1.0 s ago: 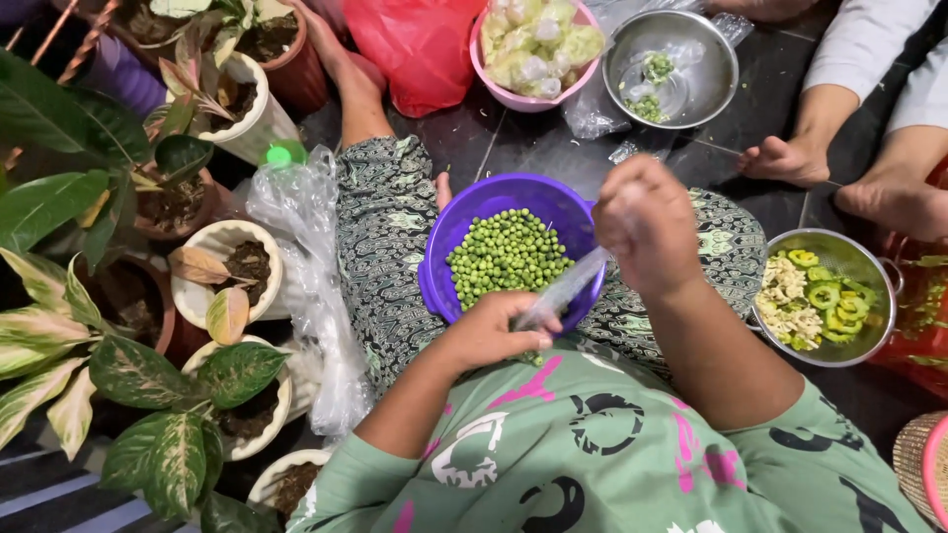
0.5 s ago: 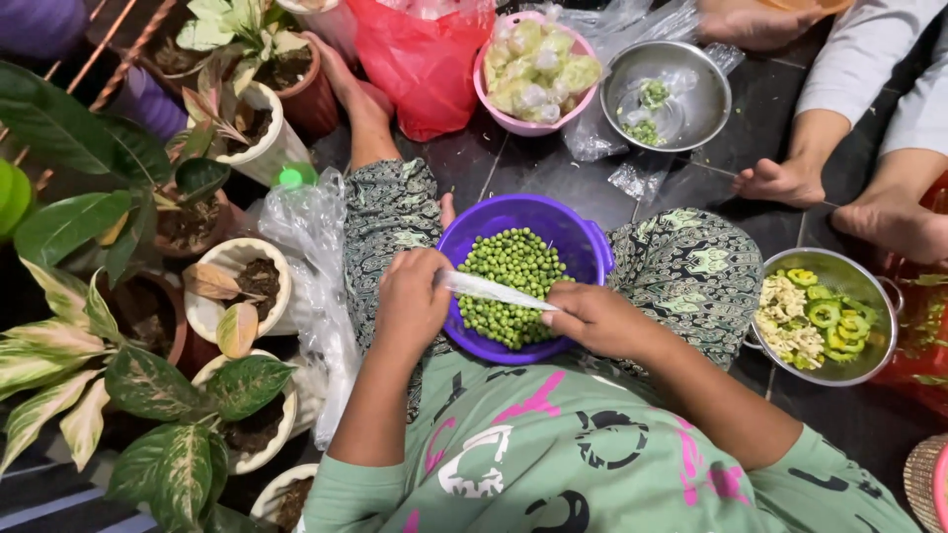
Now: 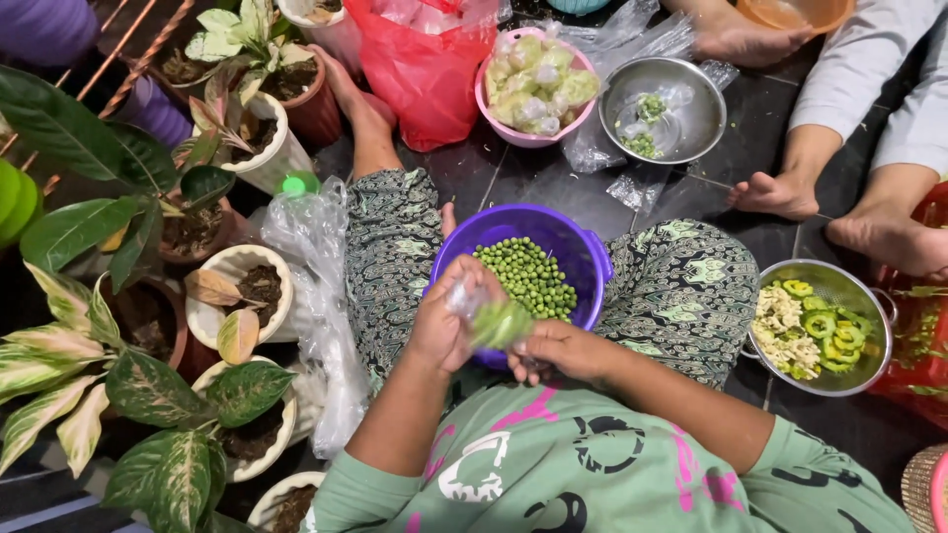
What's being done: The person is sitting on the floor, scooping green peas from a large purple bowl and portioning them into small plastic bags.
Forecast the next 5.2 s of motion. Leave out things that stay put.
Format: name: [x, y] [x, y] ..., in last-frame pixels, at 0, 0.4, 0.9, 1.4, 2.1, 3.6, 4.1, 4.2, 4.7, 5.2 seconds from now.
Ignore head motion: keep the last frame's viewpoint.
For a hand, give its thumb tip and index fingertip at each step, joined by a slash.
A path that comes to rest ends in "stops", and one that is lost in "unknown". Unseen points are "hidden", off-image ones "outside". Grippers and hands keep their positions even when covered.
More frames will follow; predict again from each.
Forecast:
small plastic bag of green peas: [496, 318] [495, 330] [521, 312] [523, 307] [518, 320] [640, 145] stops
left hand: [467, 266]/[476, 273] [493, 300]/[493, 288] [509, 292]/[518, 285] [524, 302]/[522, 299] [514, 311]/[523, 308] [424, 299]/[432, 293] [347, 331]/[345, 311] [346, 346]/[353, 330] [329, 322]/[323, 305] [346, 336]/[336, 315]
right hand: [516, 347]/[512, 366] [538, 319]/[550, 339] [508, 337]/[511, 314] [527, 304]/[538, 307] [535, 320]/[520, 307] [655, 181]/[655, 167] [630, 260]/[630, 249] [627, 257]/[629, 247] [627, 263]/[632, 253] [608, 214]/[618, 212]

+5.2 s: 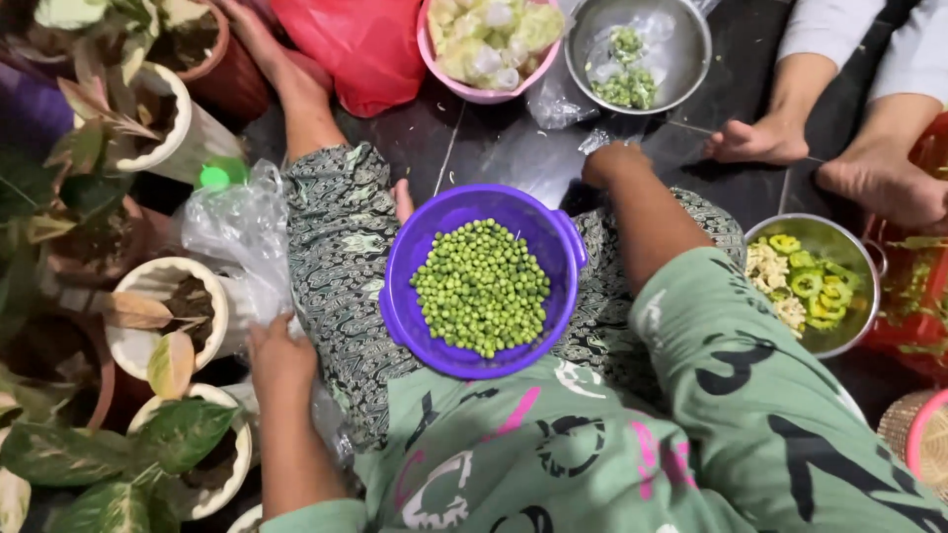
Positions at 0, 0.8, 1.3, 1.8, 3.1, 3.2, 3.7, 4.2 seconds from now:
long empty clear plastic bag: [530, 166] [539, 144] [544, 166] [471, 273] [466, 292] [461, 289] [406, 284] [414, 290]
steel colander of sliced vegetables: [806, 284] [806, 284] [806, 284] [806, 284] [806, 284] [812, 281] [815, 289] [855, 190]
left hand: [305, 341]/[292, 317] [406, 296]/[403, 276] [388, 286]/[389, 271] [461, 301]/[457, 291] [456, 331]/[457, 321] [439, 331]/[448, 306] [383, 324]/[383, 306] [380, 323]/[386, 315]
right hand: [585, 171]/[596, 168] [578, 128]/[576, 120] [533, 238]/[506, 219] [542, 292]/[534, 290] [796, 317]/[784, 340] [816, 353]/[763, 365] [776, 335]/[748, 326] [821, 271]/[794, 272]

